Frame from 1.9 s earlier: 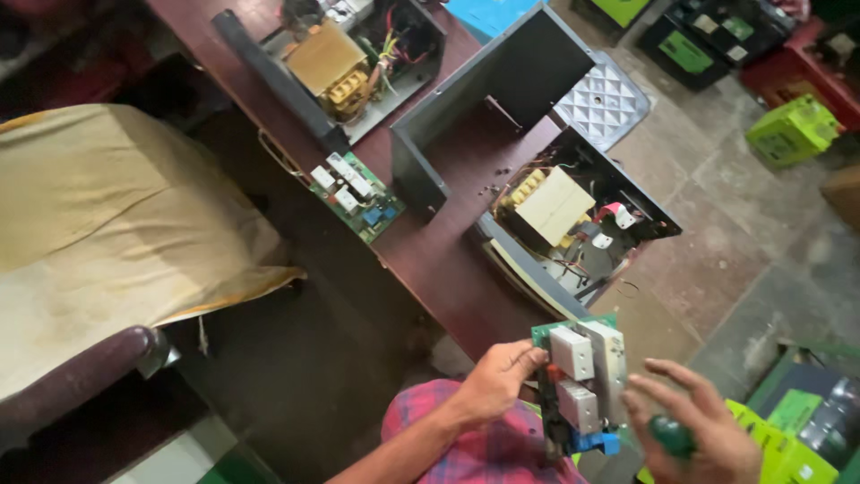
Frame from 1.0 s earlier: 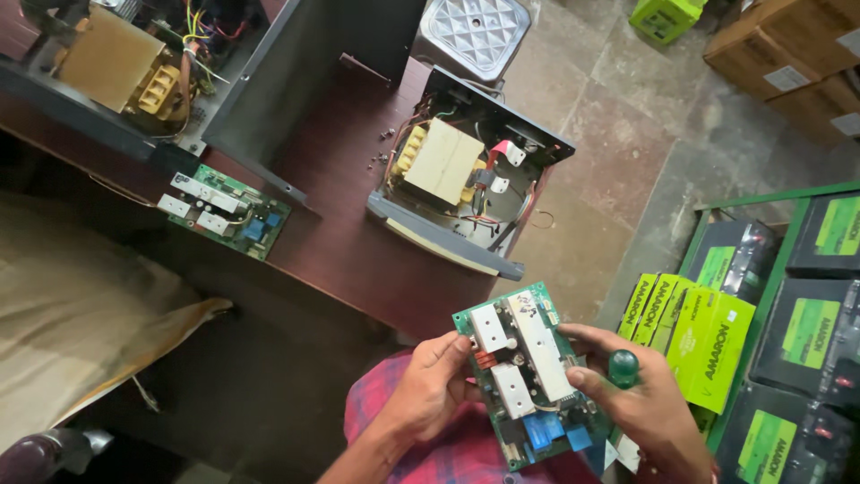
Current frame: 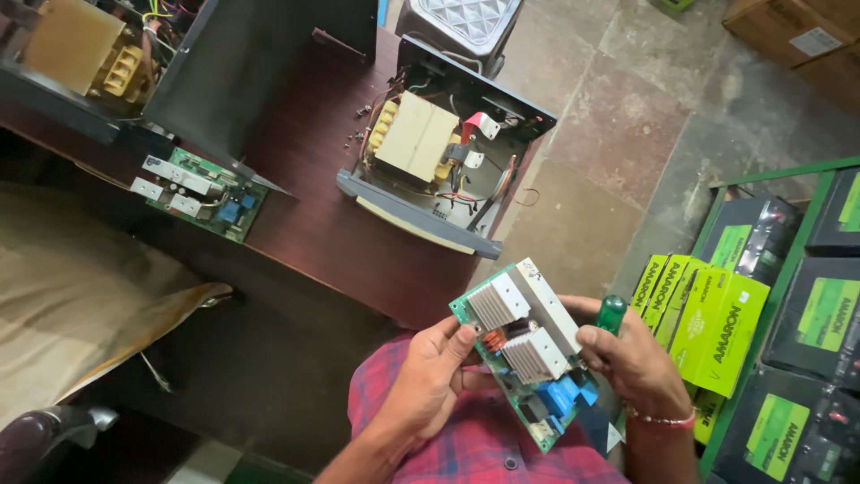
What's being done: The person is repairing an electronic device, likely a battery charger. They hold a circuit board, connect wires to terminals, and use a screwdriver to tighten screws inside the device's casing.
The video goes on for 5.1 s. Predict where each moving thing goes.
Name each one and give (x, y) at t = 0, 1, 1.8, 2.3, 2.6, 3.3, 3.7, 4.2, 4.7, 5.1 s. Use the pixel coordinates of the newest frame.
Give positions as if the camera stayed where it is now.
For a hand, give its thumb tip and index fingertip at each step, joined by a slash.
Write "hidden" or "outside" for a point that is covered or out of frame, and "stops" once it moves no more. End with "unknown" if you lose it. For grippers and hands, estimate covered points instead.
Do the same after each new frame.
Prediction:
green circuit board with heat sinks: (527, 352) (527, 351) (520, 352) (499, 317) (497, 313) (490, 311) (434, 286) (427, 289) (413, 282) (393, 292)
green-handled screwdriver: (609, 320) (587, 326) (592, 317) (596, 326) (591, 322) (570, 314) (522, 260) hidden hidden hidden
left hand: (470, 325)/(498, 315) (469, 329)/(492, 327) (467, 337)/(490, 317) (440, 294)/(469, 296) (437, 288)/(469, 290) (428, 279)/(457, 283) (370, 267)/(398, 271) (359, 287)/(385, 275) (343, 277)/(374, 264) (322, 284)/(354, 279)
right hand: (580, 332)/(551, 304) (579, 318)/(537, 317) (578, 329)/(537, 306) (555, 319)/(542, 290) (552, 317)/(539, 293) (532, 314)/(523, 289) (526, 274)/(519, 246) (406, 270)/(405, 262) (406, 245)/(395, 245) (456, 249)/(452, 235)

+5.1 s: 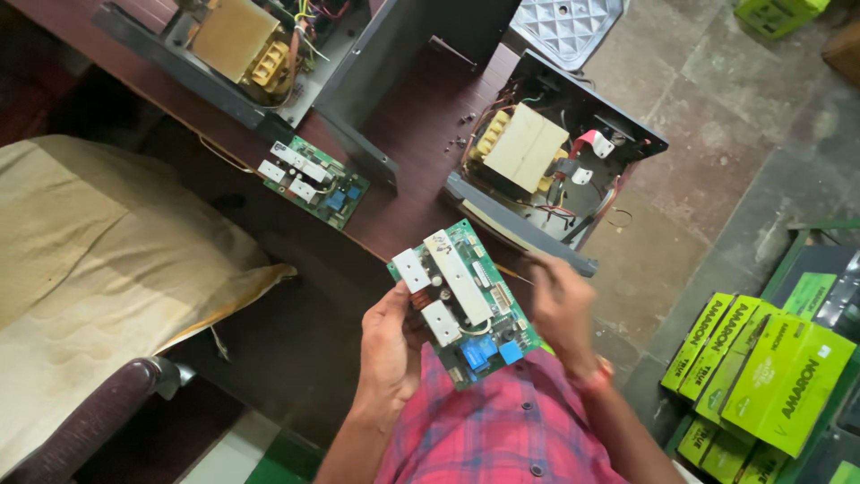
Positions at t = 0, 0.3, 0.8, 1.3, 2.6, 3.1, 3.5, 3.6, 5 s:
green circuit board with heat sinks: (464, 302) (452, 303) (556, 341) (609, 317) (589, 356) (537, 282) (542, 295) (543, 329) (746, 261)
left hand: (401, 285)/(429, 284) (406, 292)/(434, 298) (470, 296)/(494, 297) (498, 284)/(508, 280) (508, 319)/(517, 307) (474, 305)/(480, 293) (493, 319)/(495, 312) (503, 328)/(510, 326) (626, 235)/(607, 190)
right hand: (528, 272)/(526, 257) (440, 367)/(490, 290) (599, 321)/(563, 290) (627, 301)/(584, 278) (605, 336)/(588, 315) (554, 252)/(563, 239) (533, 273)/(551, 248) (547, 331)/(568, 290) (765, 290)/(777, 221)

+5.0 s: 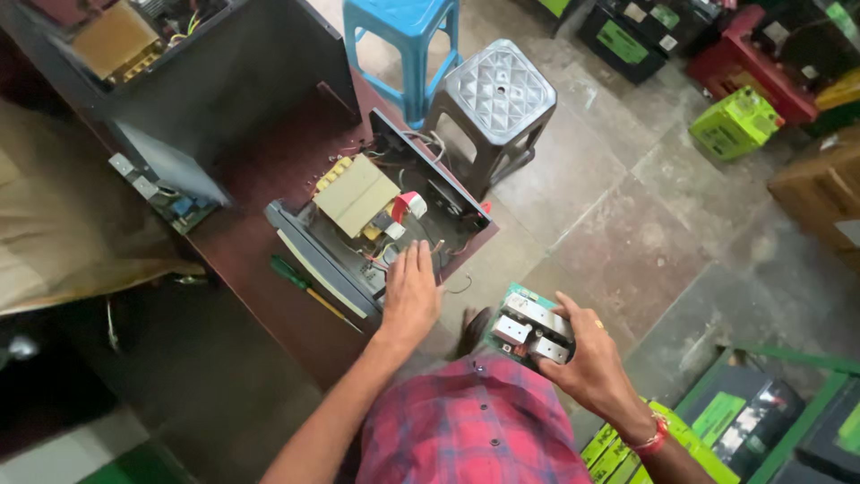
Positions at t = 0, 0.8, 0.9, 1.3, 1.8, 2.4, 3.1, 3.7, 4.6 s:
green circuit board with heat sinks: (532, 329) (536, 266) (531, 263) (508, 273) (517, 300) (536, 286) (537, 289) (530, 292) (504, 299)
left hand: (445, 288)/(425, 244) (500, 306)/(490, 288) (518, 298)/(507, 276) (487, 290)/(491, 271) (496, 302)/(499, 305) (449, 262)/(435, 250) (440, 259)/(434, 271) (438, 264)/(439, 281) (449, 257)/(450, 266)
right hand: (544, 359)/(561, 297) (554, 287)/(559, 230) (545, 280)/(552, 230) (545, 272)/(538, 245) (545, 298)/(528, 276) (564, 282)/(550, 272) (562, 289)/(552, 281) (553, 292)/(545, 284) (524, 297)/(521, 287)

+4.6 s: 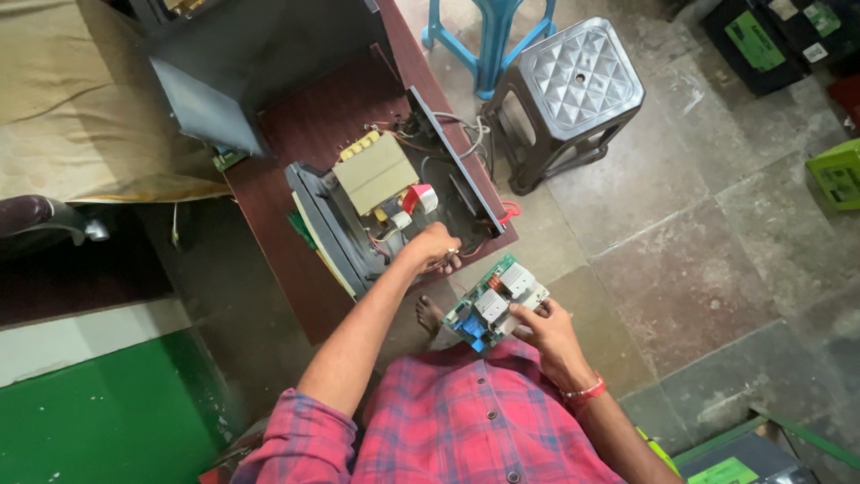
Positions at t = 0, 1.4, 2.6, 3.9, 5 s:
green circuit board with heat sinks: (496, 304) (449, 287) (427, 255) (442, 253) (415, 241)
left hand: (460, 246)/(458, 256) (478, 238)/(480, 248) (482, 227)/(479, 231) (431, 279)/(430, 261) (392, 298)/(396, 282)
right hand: (516, 308)/(518, 296) (454, 287)/(477, 277) (457, 254)/(464, 246) (460, 246)/(474, 258) (450, 246)/(434, 219)

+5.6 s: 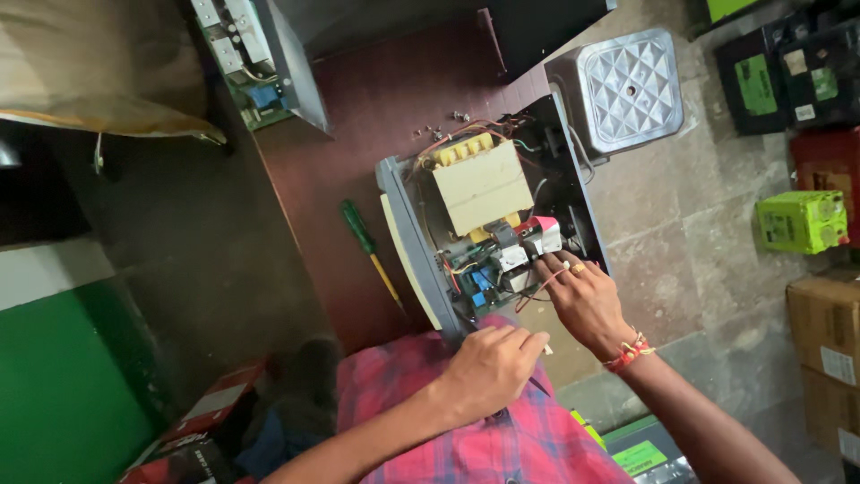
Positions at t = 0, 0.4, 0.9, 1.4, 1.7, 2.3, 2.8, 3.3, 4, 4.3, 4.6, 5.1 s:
green-handled screwdriver: (372, 254) (372, 254) (372, 254) (372, 254) (372, 254) (372, 254) (372, 254) (372, 254) (348, 240) (524, 251) (693, 237) (747, 262)
left hand: (527, 361)/(537, 345) (537, 363)/(545, 344) (558, 358)/(548, 340) (527, 299)/(524, 295) (543, 299)/(532, 291) (553, 303)/(545, 297) (563, 307)/(554, 296) (482, 251)/(472, 242) (343, 219)/(328, 220) (533, 254)/(510, 224) (691, 250)/(689, 213) (569, 176)/(556, 154)
right hand: (554, 287)/(542, 261) (551, 283)/(537, 257) (553, 285)/(536, 256) (558, 293)/(556, 277) (565, 311)/(558, 292) (599, 323)/(599, 314) (656, 309)/(662, 299) (640, 247)/(646, 240) (649, 238)/(655, 228) (636, 283)/(654, 235) (681, 270)/(750, 174) (731, 262)/(846, 236)

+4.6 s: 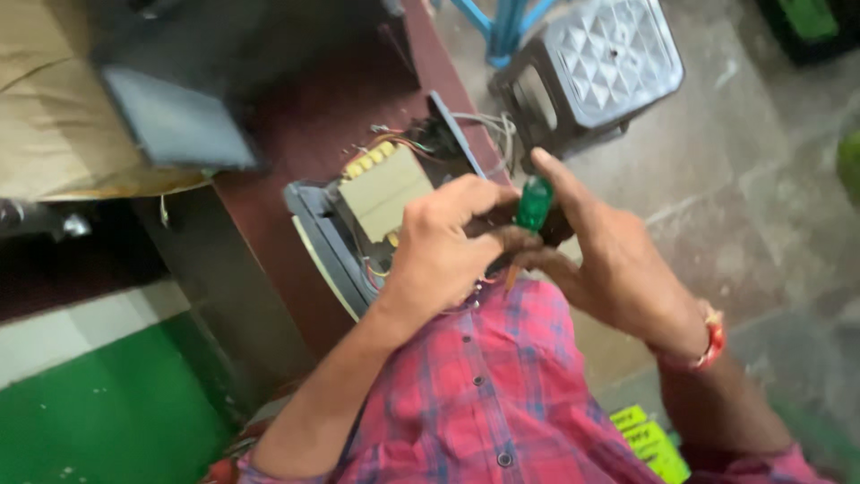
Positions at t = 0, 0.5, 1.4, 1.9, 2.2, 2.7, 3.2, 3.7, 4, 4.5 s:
green circuit board with heat sinks: (433, 258) (433, 258) (433, 258) (433, 258) (433, 258) (456, 258) (445, 257) stops
green-handled screwdriver: (528, 222) (586, 241) (495, 190) (626, 305) (491, 358) (513, 350) (534, 352) (526, 337) (513, 320) (533, 338)
left hand: (519, 237)/(512, 199) (459, 173)/(445, 154) (437, 165)/(422, 169) (424, 285)/(415, 287) (448, 293)/(445, 289) (466, 281)/(459, 275) (458, 276)/(462, 261) (458, 281)/(453, 255) (459, 277)/(455, 245) (446, 283)/(456, 241)
right hand: (522, 259)/(539, 152) (577, 243)/(659, 200) (494, 194)/(532, 156) (610, 298)/(677, 286) (468, 352)/(478, 323) (482, 320)/(495, 304) (498, 324)/(500, 310) (496, 297)/(506, 302) (483, 288)/(489, 294) (500, 302)/(506, 293)

